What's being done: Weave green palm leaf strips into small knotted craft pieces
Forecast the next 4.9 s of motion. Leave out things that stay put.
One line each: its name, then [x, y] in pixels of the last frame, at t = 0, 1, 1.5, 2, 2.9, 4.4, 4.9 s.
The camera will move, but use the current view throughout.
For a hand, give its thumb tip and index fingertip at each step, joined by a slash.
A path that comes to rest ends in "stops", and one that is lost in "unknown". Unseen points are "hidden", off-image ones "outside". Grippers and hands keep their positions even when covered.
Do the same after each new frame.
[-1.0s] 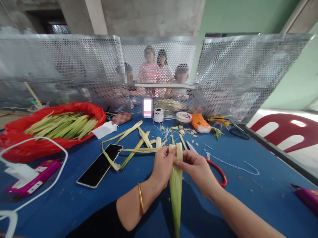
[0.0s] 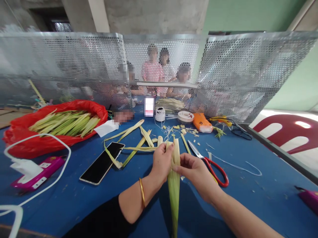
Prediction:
green palm leaf / strip bundle: [174, 182] [172, 182] [174, 173] [169, 168] [168, 167] [186, 183] [181, 184]
narrow palm leaf strip: hidden hidden hidden hidden [193, 140] [181, 140] [181, 140]
left hand: [175, 144]/[173, 150] [169, 139]/[166, 148] [180, 143]/[175, 154] [170, 139]/[168, 150] [171, 140]/[169, 151] [185, 152]/[186, 154] [185, 151]/[180, 150]
right hand: [172, 166]/[176, 166] [168, 178]/[174, 176] [172, 168]/[177, 166] [171, 171]/[173, 170] [194, 154]/[189, 142] [184, 154]/[184, 149] [181, 156]/[180, 149]

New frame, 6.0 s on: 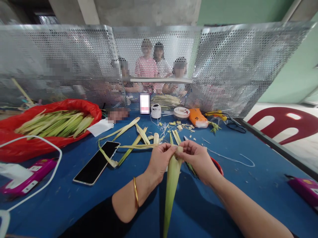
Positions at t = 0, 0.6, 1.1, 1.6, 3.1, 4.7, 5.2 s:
green palm leaf / strip bundle: [172, 182] [170, 182] [171, 184] [168, 181] [166, 161] hidden [168, 160]
narrow palm leaf strip: hidden hidden hidden hidden hidden [202, 131] [182, 147]
left hand: [180, 146]/[177, 151] [177, 146]/[176, 150] [176, 145]/[175, 150] [172, 144]/[171, 148] [167, 138]/[163, 148] unknown
right hand: [174, 150]/[179, 149] [174, 153]/[178, 151] [174, 153]/[178, 155] [170, 157]/[174, 156] [164, 171]/[166, 161] [194, 143]/[197, 121] [184, 147]/[182, 145]

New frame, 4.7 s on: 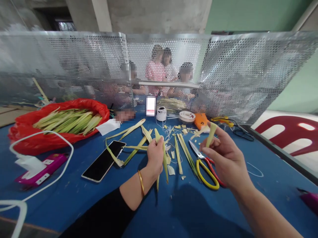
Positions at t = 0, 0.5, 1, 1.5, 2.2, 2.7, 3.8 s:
green palm leaf / strip bundle: hidden [174, 162] [194, 183] [193, 184] [185, 187] [186, 188] [172, 188]
narrow palm leaf strip: [211, 136] [188, 151] [184, 141] stops
right hand: [202, 147]/[205, 125] [190, 151]/[187, 149] [187, 152]/[186, 149] [185, 150]/[188, 152] [182, 153]/[187, 154] [183, 154]/[188, 155] [179, 157]/[183, 158]

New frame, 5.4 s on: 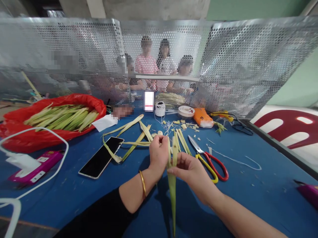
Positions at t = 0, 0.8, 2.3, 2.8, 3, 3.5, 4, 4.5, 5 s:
green palm leaf / strip bundle: [172, 180] [173, 176] [166, 145] [179, 139] [173, 122] [193, 137] [160, 136] [158, 148] [163, 142]
narrow palm leaf strip: [182, 142] [182, 142] [182, 142] [182, 142] [187, 139] [165, 181] hidden hidden hidden
narrow palm leaf strip: [185, 143] [185, 143] [185, 143] [185, 143] [189, 140] [170, 178] hidden hidden hidden
right hand: [167, 169]/[174, 165] [171, 162]/[176, 165] [204, 141]/[203, 139] [192, 155]/[192, 158] [195, 147]/[195, 151] [200, 150]/[199, 153] [179, 155]/[184, 159] [193, 139]/[195, 145] [177, 152]/[175, 158]

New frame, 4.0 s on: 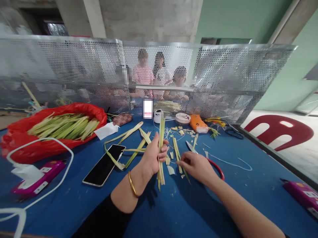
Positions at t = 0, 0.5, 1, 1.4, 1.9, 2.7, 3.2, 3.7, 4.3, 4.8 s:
green palm leaf / strip bundle: [161, 142] [160, 154] [164, 148] [166, 139] [190, 149] [177, 177] [167, 174] [168, 176] [171, 178] [170, 179]
thin white string: [231, 164] [231, 164] [231, 164] [231, 164] [231, 164] [231, 164] [217, 155] [210, 152] [196, 148] [194, 150]
left hand: [162, 133]/[167, 143] [165, 140]/[168, 143] [165, 133]/[168, 138] [181, 142]/[178, 150] [194, 156]/[189, 166] [198, 158]/[195, 166] [181, 151]/[181, 156] [182, 153]/[182, 158] [189, 156]/[189, 163] [188, 157]/[188, 163]
right hand: [179, 159]/[183, 163] [191, 144]/[193, 149] [177, 157]/[176, 162] [186, 152]/[170, 158] [201, 141]/[195, 138] [188, 154]/[190, 160] [210, 148]/[210, 149] [208, 148]/[208, 147] [198, 157]/[197, 156] [195, 161]/[192, 158]

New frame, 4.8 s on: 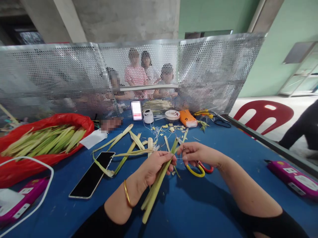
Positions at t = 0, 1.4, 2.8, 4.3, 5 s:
green palm leaf / strip bundle: [159, 180] [151, 171] [168, 167] [157, 149] [156, 153]
thin white string: [181, 147] [174, 144] [177, 162] [167, 150] [166, 155]
left hand: [175, 155]/[175, 161] [165, 147]/[166, 152] [175, 166]/[177, 175] [165, 147]/[167, 152] [165, 148]/[167, 153]
right hand: [182, 158]/[180, 155] [179, 141]/[179, 147] [178, 154]/[181, 159] [172, 155]/[173, 162] [171, 166]/[171, 176]

